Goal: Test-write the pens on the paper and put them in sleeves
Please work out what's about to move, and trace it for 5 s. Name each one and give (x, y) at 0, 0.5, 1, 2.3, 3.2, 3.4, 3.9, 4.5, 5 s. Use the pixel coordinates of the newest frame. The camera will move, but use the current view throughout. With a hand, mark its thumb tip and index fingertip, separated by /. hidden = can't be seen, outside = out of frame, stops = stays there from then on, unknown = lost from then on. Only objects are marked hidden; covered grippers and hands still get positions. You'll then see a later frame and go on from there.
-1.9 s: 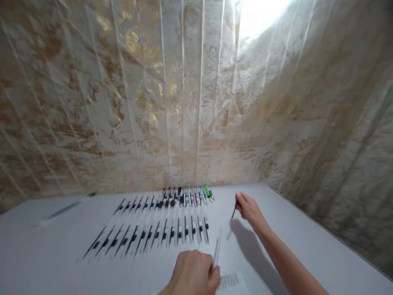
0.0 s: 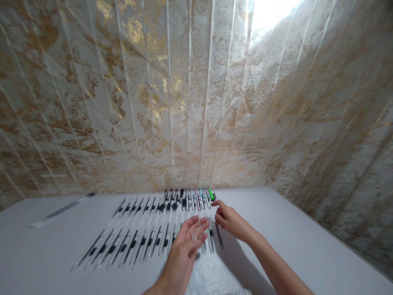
clear pen barrel: (60, 212) (60, 212) (60, 212) (60, 212) (60, 212) (60, 212) (60, 212) (61, 211) (71, 224)
left hand: (201, 241)/(198, 218) (200, 234)/(197, 216) (210, 281)/(220, 262) outside/(227, 282) outside/(227, 283) outside/(227, 282) outside/(228, 282) (54, 218)/(57, 214) (59, 229)/(59, 235)
right hand: (218, 215)/(210, 208) (210, 229)/(203, 224) (221, 225)/(214, 219) (224, 235)/(218, 235) (225, 236)/(220, 232) (225, 230)/(221, 226) (223, 228)/(220, 227) (225, 225)/(222, 225) (228, 224)/(225, 224)

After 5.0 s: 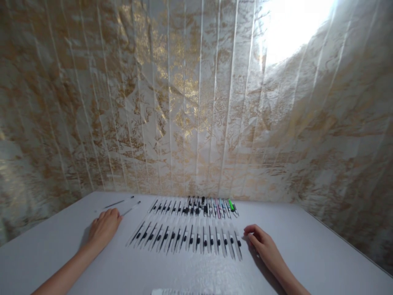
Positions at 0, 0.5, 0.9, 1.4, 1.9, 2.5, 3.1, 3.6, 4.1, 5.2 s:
clear pen barrel: (126, 212) (217, 253) (221, 263) (222, 263) (221, 264) (221, 261) (219, 257) (224, 266) (250, 252) (243, 242)
black ink refill: hidden hidden hidden hidden hidden hidden hidden (244, 245) (256, 255) (247, 244)
left hand: (119, 215)/(118, 219) (208, 258)/(209, 263) (207, 270)/(206, 279) (205, 269)/(207, 281) (206, 273)/(209, 273) (203, 268)/(207, 279) (207, 269)/(215, 268) (209, 280)/(216, 281) (248, 269)/(248, 275) unknown
right hand: (249, 234)/(246, 234) (235, 238)/(241, 264) (234, 251)/(244, 272) (235, 251)/(246, 272) (234, 252)/(244, 271) (234, 251)/(240, 268) (230, 258)/(222, 256) (262, 229)/(252, 242) (241, 227)/(245, 238) (244, 234)/(239, 224)

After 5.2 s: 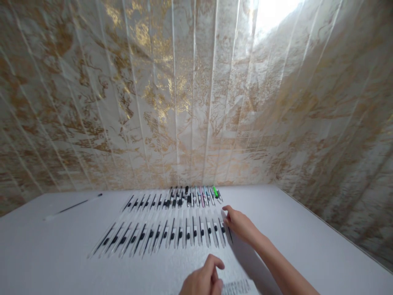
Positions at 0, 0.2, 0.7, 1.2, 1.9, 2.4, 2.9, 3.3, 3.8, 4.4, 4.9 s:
clear and black pen cap: hidden hidden hidden hidden (238, 218) (237, 224) (233, 229) (230, 230) stops
clear pen barrel: (72, 207) (72, 207) (72, 207) (72, 207) (72, 207) (72, 207) (72, 207) (72, 207) (72, 207) (73, 207) (197, 257)
right hand: (228, 220)/(223, 210) (229, 217)/(222, 210) (201, 257)/(193, 245) (234, 219)/(228, 214) (245, 224)/(234, 219) (247, 226)/(237, 224) (242, 227)/(233, 224) (239, 233)/(229, 229) (238, 232)/(229, 226) (228, 224)/(224, 223) (214, 239)/(224, 263)

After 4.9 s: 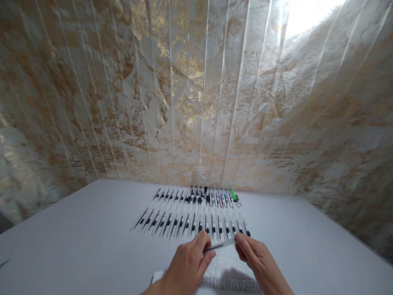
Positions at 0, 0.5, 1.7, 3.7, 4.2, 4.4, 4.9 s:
clear pen barrel: (218, 246) (223, 250) (223, 247) (234, 255) (255, 231) stops
black ink refill: hidden hidden hidden (240, 275) (259, 232) (257, 233) (256, 232)
left hand: (209, 254)/(211, 256) (206, 257)/(206, 264) (208, 254)/(210, 264) unknown
right hand: (234, 233)/(242, 257) (234, 243)/(245, 262) (233, 243)/(233, 252) (235, 235)/(226, 242) (245, 210)/(249, 218) (245, 211)/(247, 213) (250, 219)/(244, 214)

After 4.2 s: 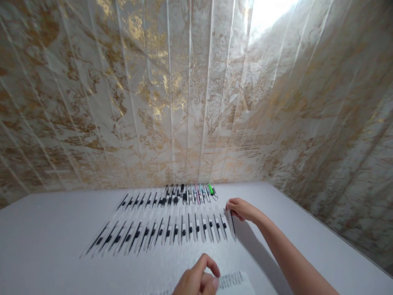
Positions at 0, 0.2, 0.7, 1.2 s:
right hand: (221, 204)/(225, 211) (221, 205)/(223, 205) (226, 212)/(220, 208) (195, 252)/(190, 241)

